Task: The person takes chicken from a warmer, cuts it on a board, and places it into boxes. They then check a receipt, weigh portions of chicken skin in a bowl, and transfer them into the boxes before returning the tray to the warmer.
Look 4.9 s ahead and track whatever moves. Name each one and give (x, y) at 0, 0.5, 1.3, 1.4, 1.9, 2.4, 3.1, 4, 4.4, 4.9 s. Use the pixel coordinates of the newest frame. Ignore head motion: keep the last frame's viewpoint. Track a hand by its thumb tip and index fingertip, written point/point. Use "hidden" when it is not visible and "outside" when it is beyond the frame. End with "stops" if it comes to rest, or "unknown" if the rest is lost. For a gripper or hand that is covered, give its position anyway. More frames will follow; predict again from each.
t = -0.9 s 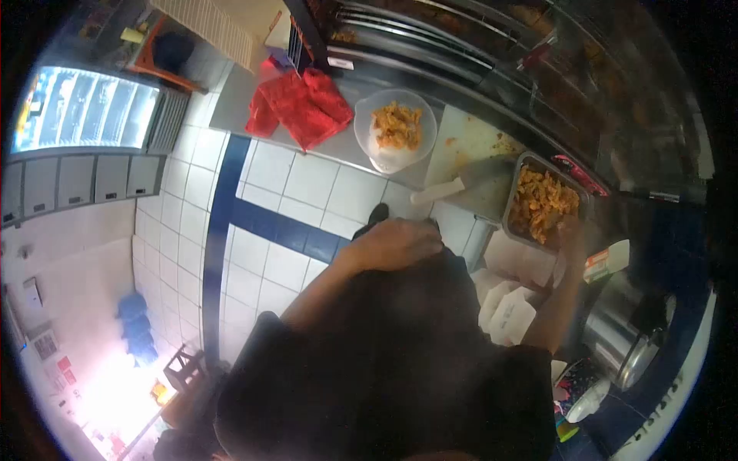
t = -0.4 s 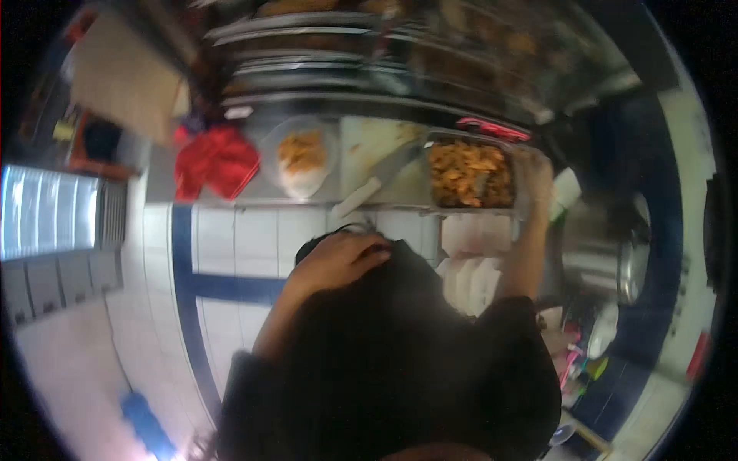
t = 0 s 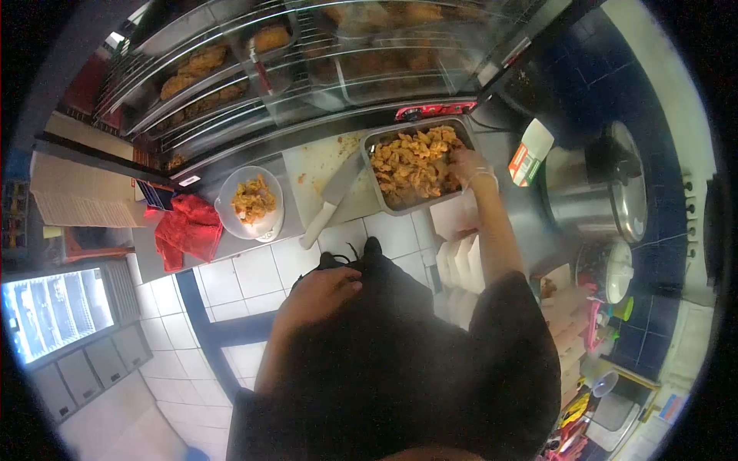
piece of fried chicken skin: hidden (456, 155) (368, 159) (315, 185) (240, 194) hidden hidden hidden hidden hidden
piece of fried chicken skin: hidden hidden hidden hidden hidden hidden hidden (463, 166) (305, 189) (246, 224)
left hand: (356, 282)/(354, 272) (351, 272)/(349, 263) (310, 276)/(312, 268) (307, 278)/(310, 269) (294, 284)/(296, 276) (311, 270)/(310, 261) (324, 274)/(326, 265) (343, 269)/(341, 260) (323, 275)/(324, 268) (246, 280)/(251, 277)
right hand: (453, 160)/(455, 151) (454, 156)/(457, 142) (369, 133)/(363, 134) (306, 163)/(305, 165) (246, 175)/(248, 158) (465, 160)/(465, 158) (467, 161)/(468, 160) (470, 154)/(467, 155) (309, 184)/(309, 176) (292, 188)/(299, 174)

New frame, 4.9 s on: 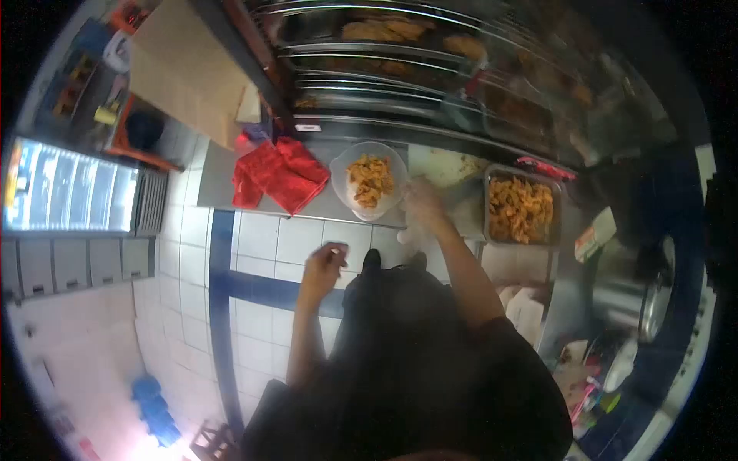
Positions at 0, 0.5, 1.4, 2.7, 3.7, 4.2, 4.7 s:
clear plastic bowl: (369, 179) (416, 207) (584, 234) (616, 266) (385, 185) (375, 172) (375, 172)
metal tray of fried chicken skin: (521, 209) (521, 209) (521, 209) (521, 209) (524, 211) (493, 224) (306, 91)
white, green and orange takeaway box: (595, 234) (595, 234) (584, 287) (584, 302) (577, 297) stops
left hand: (346, 250)/(349, 248) (385, 193)/(389, 179) (590, 227)/(588, 216) (611, 266)/(625, 258) (353, 198)/(350, 202) (382, 242)/(375, 239) (275, 212)/(259, 189)
right hand: (411, 182)/(419, 172) (465, 228)/(460, 209) (575, 285)/(575, 282) (581, 293)/(580, 292) (511, 242)/(524, 229) (533, 245)/(525, 244) (376, 35)/(388, 60)

